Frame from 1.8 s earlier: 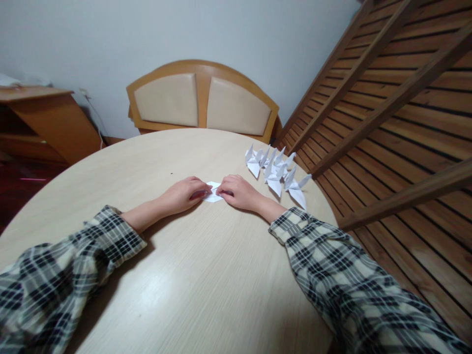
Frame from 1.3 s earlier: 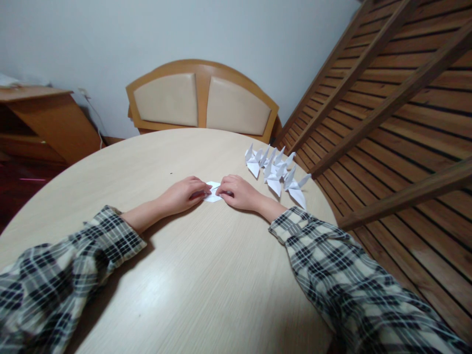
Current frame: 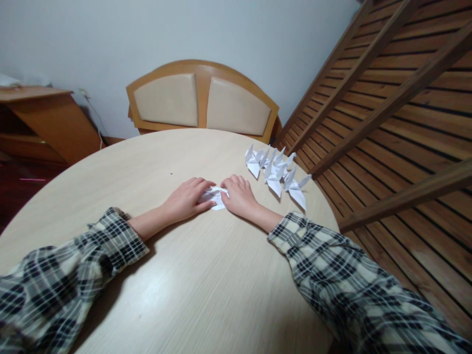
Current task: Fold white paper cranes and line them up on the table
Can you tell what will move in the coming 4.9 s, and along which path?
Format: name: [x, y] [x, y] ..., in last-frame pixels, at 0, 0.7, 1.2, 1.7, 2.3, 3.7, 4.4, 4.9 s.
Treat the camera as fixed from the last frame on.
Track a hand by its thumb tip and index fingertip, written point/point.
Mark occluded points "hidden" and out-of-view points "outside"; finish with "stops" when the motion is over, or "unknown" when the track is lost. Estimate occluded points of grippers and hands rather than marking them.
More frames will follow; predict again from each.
partly folded white paper: [216, 198] [213, 196] [211, 192] [209, 185] [208, 185] [213, 188] stops
left hand: [215, 202]/[215, 189] [214, 202]/[206, 190] [210, 196]/[203, 190] [208, 193]/[204, 180] [200, 186]/[204, 184] [208, 195]/[212, 189] [213, 197]/[206, 197] [210, 194]/[206, 196]
right hand: [222, 191]/[222, 188] [221, 189]/[219, 189] [214, 191]/[216, 191] [216, 192]/[215, 193] [218, 189]/[212, 186] [223, 191]/[220, 191] [218, 196]/[221, 197] [219, 194]/[220, 196]

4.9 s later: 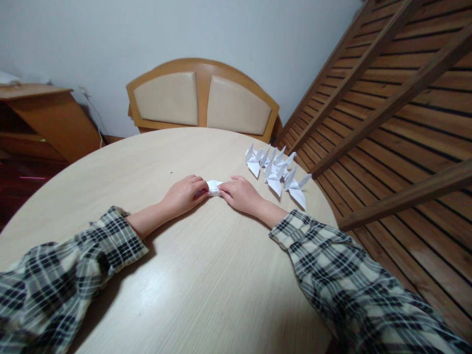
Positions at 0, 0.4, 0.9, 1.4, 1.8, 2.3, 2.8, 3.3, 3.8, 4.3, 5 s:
left hand: [210, 193]/[206, 195] [205, 192]/[208, 192] [205, 192]/[210, 193] [202, 192]/[211, 194] [201, 194]/[212, 195] [205, 197]/[213, 198] [207, 196]/[217, 193] [207, 196]/[217, 194] [208, 195]/[217, 191] [208, 197]/[218, 193] [206, 196]/[210, 195]
right hand: [219, 193]/[220, 195] [220, 189]/[218, 191] [223, 193]/[217, 196] [223, 192]/[217, 196] [222, 186]/[218, 183] [221, 190]/[221, 185] [221, 190]/[221, 186] [223, 188]/[219, 186] [224, 190]/[219, 192] stops

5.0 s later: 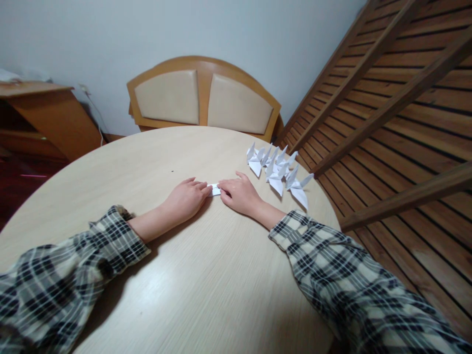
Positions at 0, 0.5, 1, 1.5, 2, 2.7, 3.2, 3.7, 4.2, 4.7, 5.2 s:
left hand: [206, 195]/[211, 194] [202, 193]/[200, 196] [210, 195]/[212, 195] [212, 196]/[210, 193] [211, 194]/[210, 192] [208, 191]/[208, 192] [208, 191]/[207, 193] [205, 191]/[209, 191] [208, 190]/[211, 191] [212, 194]/[213, 192] [210, 194]/[208, 194]

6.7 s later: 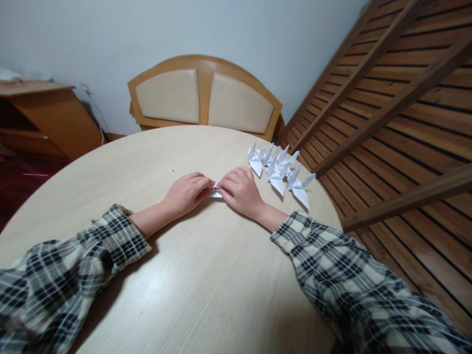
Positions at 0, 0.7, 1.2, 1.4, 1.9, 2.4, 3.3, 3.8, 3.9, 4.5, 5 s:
partly folded white paper: [215, 192] [207, 178] [209, 186] [208, 187] [211, 187] [210, 190] [207, 187] [207, 186] [207, 187] [213, 180] [215, 180]
left hand: [211, 190]/[211, 190] [206, 176]/[206, 173] [208, 183]/[214, 183] [208, 179]/[213, 183] [213, 188]/[213, 186] [214, 191]/[216, 191] [204, 176]/[218, 189] [203, 172]/[217, 189] [203, 171]/[217, 189] [192, 161]/[216, 189] [200, 168]/[213, 190]
right hand: [219, 188]/[217, 187] [222, 191]/[209, 183] [221, 189]/[213, 190] [221, 190]/[213, 191] [222, 189]/[213, 189] [221, 190]/[216, 190] [219, 188]/[214, 177] [219, 188]/[219, 187] [218, 188]/[220, 188] [220, 182]/[220, 173] [219, 182]/[224, 183]

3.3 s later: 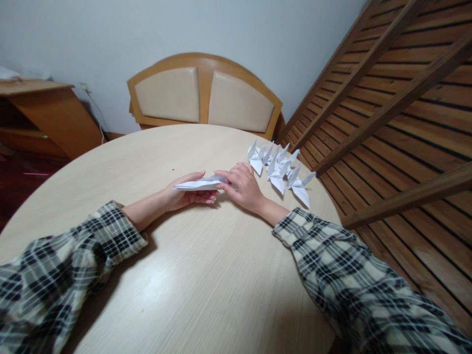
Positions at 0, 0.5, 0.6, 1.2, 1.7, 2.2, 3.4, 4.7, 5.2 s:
partly folded white paper: [206, 184] [206, 183] [207, 184] [213, 177] [215, 177] [211, 189] [211, 203] [209, 207] [209, 206]
left hand: [204, 173]/[217, 186] [202, 169]/[216, 186] [203, 169]/[216, 187] [191, 158]/[216, 186] [199, 164]/[213, 187] [212, 183]/[207, 190] [220, 200]/[220, 207] [220, 204]/[204, 210] [221, 203]/[206, 208]
right hand: [218, 185]/[213, 174] [219, 185]/[218, 184] [218, 185]/[219, 186] [219, 179]/[220, 170] [218, 179]/[223, 180] [211, 190]/[219, 190] [212, 188]/[216, 190] [215, 180]/[223, 190] [219, 172]/[229, 184]

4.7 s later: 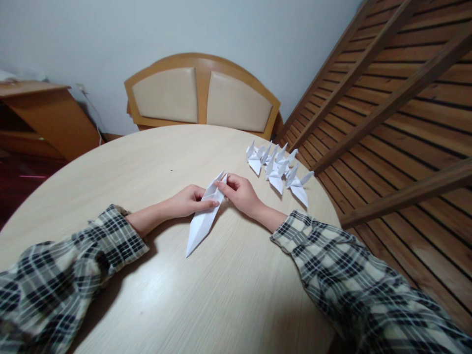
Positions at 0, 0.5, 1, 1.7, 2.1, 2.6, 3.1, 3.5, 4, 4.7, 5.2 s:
partly folded white paper: [208, 209] [208, 208] [207, 208] [206, 209] [206, 209] [207, 209] [206, 210] [206, 211] [209, 208] [203, 191] [201, 192]
left hand: [219, 206]/[204, 212] [220, 205]/[205, 210] [220, 204]/[205, 209] [219, 205]/[205, 210] [219, 205]/[205, 211] [218, 205]/[206, 211] [219, 207]/[204, 211] [219, 207]/[205, 212] [222, 203]/[207, 212] [209, 183]/[208, 188] [209, 182]/[207, 187]
right hand: [214, 182]/[222, 192] [217, 174]/[228, 185] [218, 173]/[223, 183] [222, 171]/[219, 182] [230, 165]/[222, 183] [214, 180]/[225, 193] [212, 185]/[218, 193] [211, 188]/[216, 192] [226, 170]/[228, 192] [215, 188]/[212, 175] [214, 193]/[209, 190]

